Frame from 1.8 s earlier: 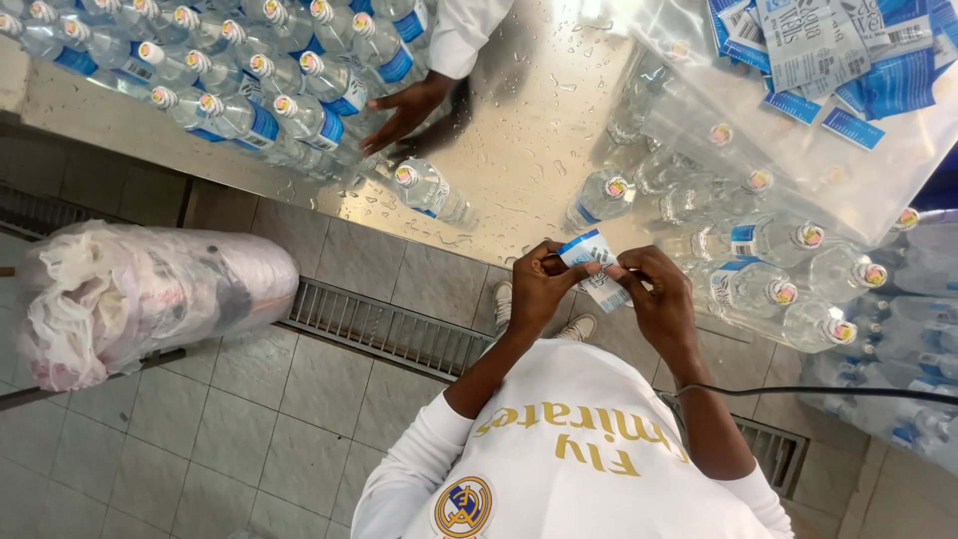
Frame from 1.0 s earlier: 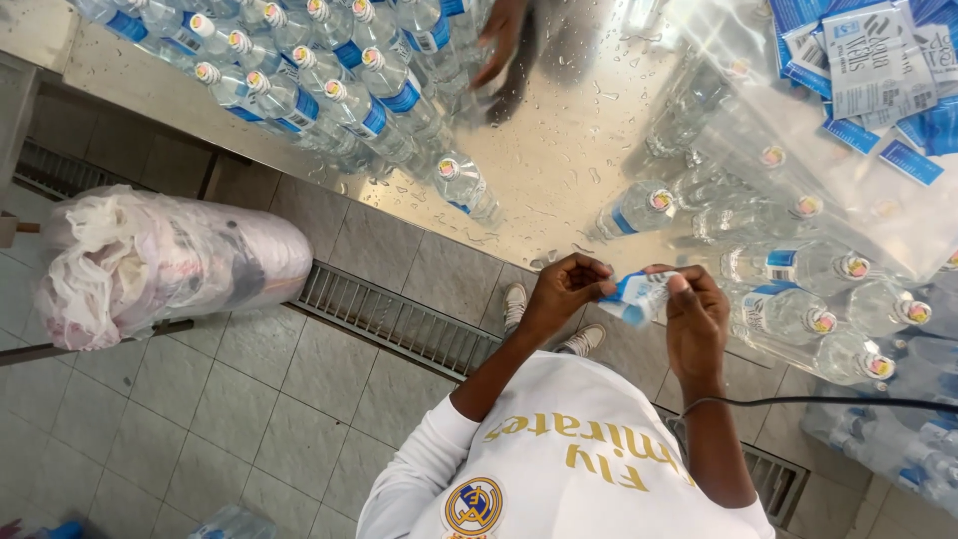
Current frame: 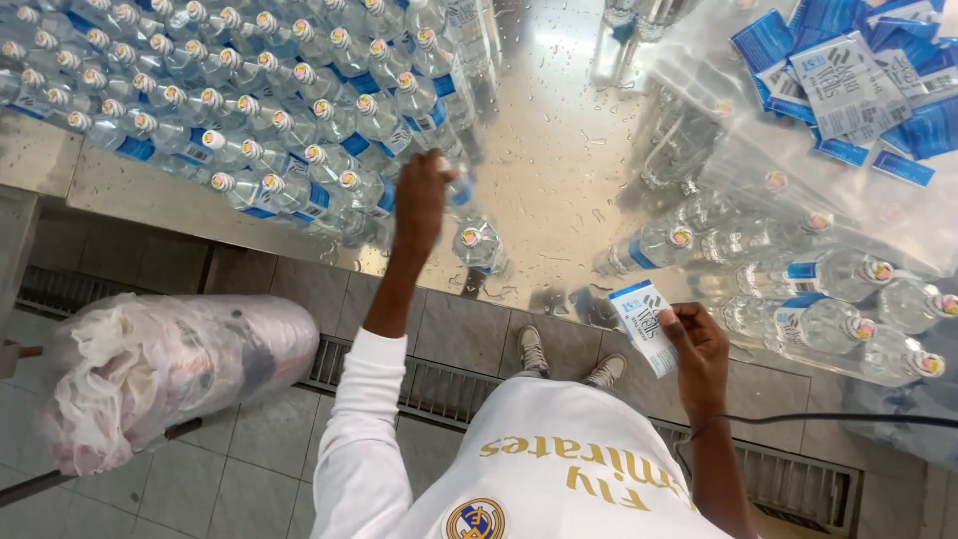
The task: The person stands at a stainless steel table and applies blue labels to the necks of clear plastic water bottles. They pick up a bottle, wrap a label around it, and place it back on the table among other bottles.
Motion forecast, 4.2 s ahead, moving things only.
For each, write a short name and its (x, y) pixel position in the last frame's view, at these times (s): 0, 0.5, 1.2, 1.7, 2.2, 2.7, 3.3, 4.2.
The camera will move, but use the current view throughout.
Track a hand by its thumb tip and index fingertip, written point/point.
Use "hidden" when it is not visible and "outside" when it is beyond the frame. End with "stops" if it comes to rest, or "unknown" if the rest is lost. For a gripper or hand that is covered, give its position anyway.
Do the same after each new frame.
blue and white sleeve label: (645, 325) (636, 307) (644, 316) (640, 314) (620, 317) (615, 319) (617, 317) (632, 318)
water bottle with blue label: (454, 183) (507, 191) (511, 200) stops
water bottle with blue label: (385, 129) (385, 129) (398, 142) (452, 183) (467, 179) stops
water bottle with blue label: (373, 196) (373, 196) (373, 196) (373, 196) (373, 196) (399, 223) (428, 219) (421, 186)
left hand: (456, 173)/(442, 162) (508, 184)/(499, 165) (381, 112)/(383, 103) (450, 151)/(449, 146) (378, 173)/(363, 158) (385, 193)/(370, 185) (424, 189)/(405, 184) (410, 158)/(383, 178)
right hand: (668, 316)/(662, 318) (659, 302)/(654, 304) (662, 314)/(660, 316) (657, 309)/(654, 311) (633, 313)/(632, 314) (629, 314)/(626, 313) (631, 312)/(628, 310) (644, 313)/(642, 310)

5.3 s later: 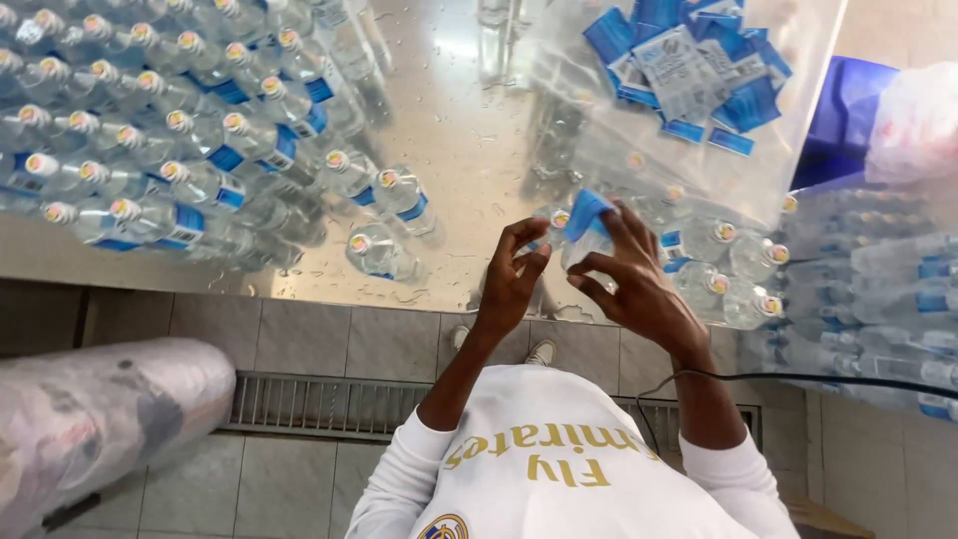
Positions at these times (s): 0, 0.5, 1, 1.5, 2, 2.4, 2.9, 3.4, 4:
blue and white sleeve label: (588, 219) (565, 223) (562, 231) (561, 233) (558, 235) (563, 221) (363, 304) (402, 301) (387, 282)
water bottle with blue label: (560, 229) (560, 229) (560, 229) (560, 229) (560, 229) (560, 229) (521, 234) (412, 239) (406, 230)
left hand: (548, 249)/(539, 220) (569, 235)/(570, 196) (545, 218)/(554, 204) (545, 210)/(553, 197) (544, 204)/(556, 196) (545, 204)/(561, 188) (354, 313)/(356, 296) (383, 292)/(380, 280) (375, 293)/(378, 282)
right hand: (569, 279)/(577, 275) (573, 267)/(580, 264) (568, 264)/(566, 251) (570, 265)/(568, 251) (578, 244)/(580, 237) (584, 245)/(601, 208) (511, 263)/(532, 228) (437, 266)/(440, 223) (698, 310)/(758, 315)

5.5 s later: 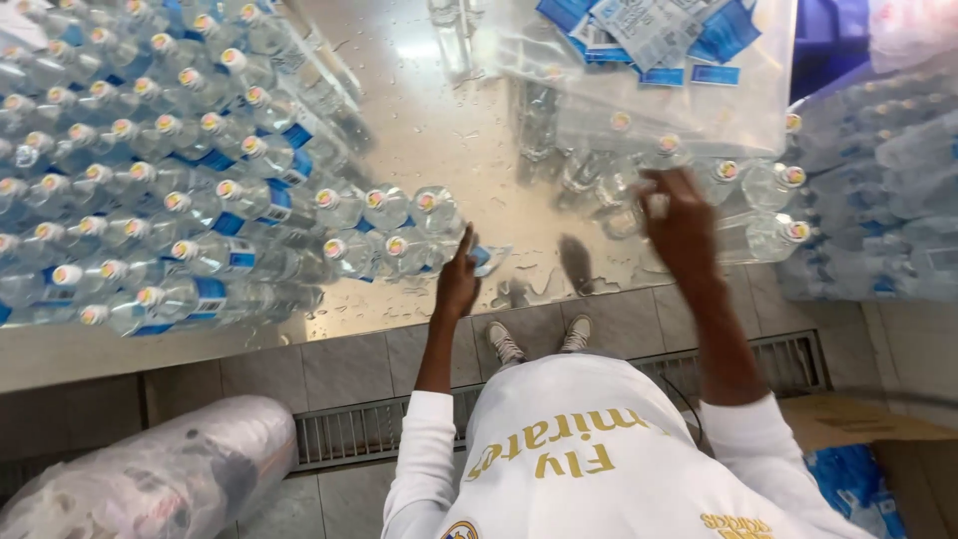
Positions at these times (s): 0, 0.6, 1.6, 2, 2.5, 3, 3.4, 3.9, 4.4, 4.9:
blue and white sleeve label: (485, 260) (504, 283) (485, 272) (526, 276) (578, 250) (622, 254) (632, 242) (636, 228) (612, 229) (623, 229)
water bottle with blue label: hidden (677, 197) (452, 249) stops
clear water bottle: (629, 177) (629, 177) (629, 177) (634, 183) (605, 235) (632, 229) stops
left hand: (476, 271)/(471, 224) (489, 280)/(494, 263) (474, 282)/(480, 257) (510, 271)/(514, 269) (572, 244)/(575, 247) (615, 253)/(612, 256) (620, 231)/(620, 228) (613, 213)/(613, 199) (597, 212)/(599, 202) (603, 207)/(616, 191)
right hand: (637, 190)/(640, 173) (692, 184)/(714, 172) (492, 241)/(494, 211) (609, 191)/(671, 159) (587, 251)/(630, 207) (638, 260)/(645, 251) (651, 253)/(658, 229) (665, 231)/(665, 205) (669, 230)/(670, 214) (632, 250)/(644, 240)

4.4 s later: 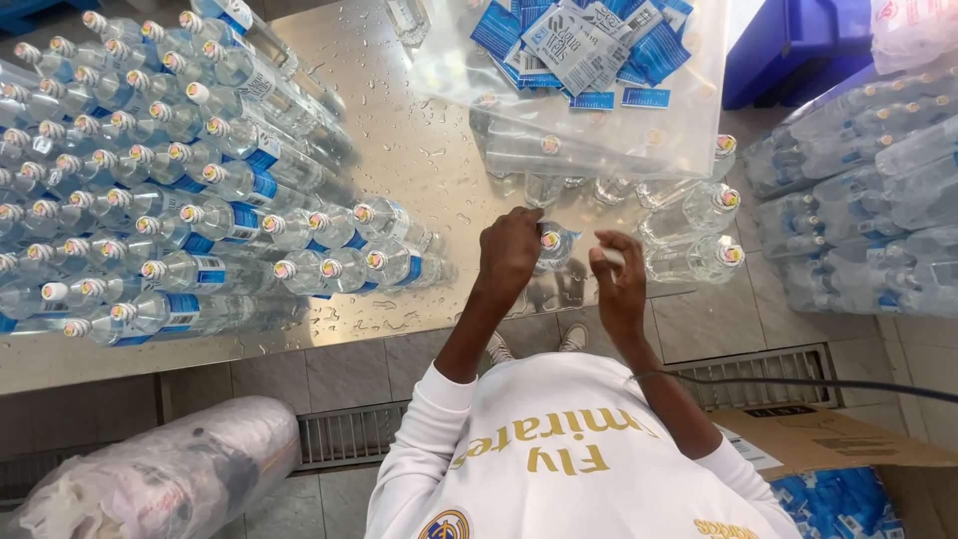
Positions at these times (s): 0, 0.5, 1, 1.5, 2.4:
left hand: (539, 229)/(543, 218) (535, 225)/(550, 209) (544, 218)/(546, 209) (530, 229)/(541, 211) (522, 239)/(530, 220)
right hand: (593, 250)/(598, 233) (557, 269)/(570, 259) (557, 266)/(565, 259) (559, 276)/(566, 270) (554, 267)/(567, 229)

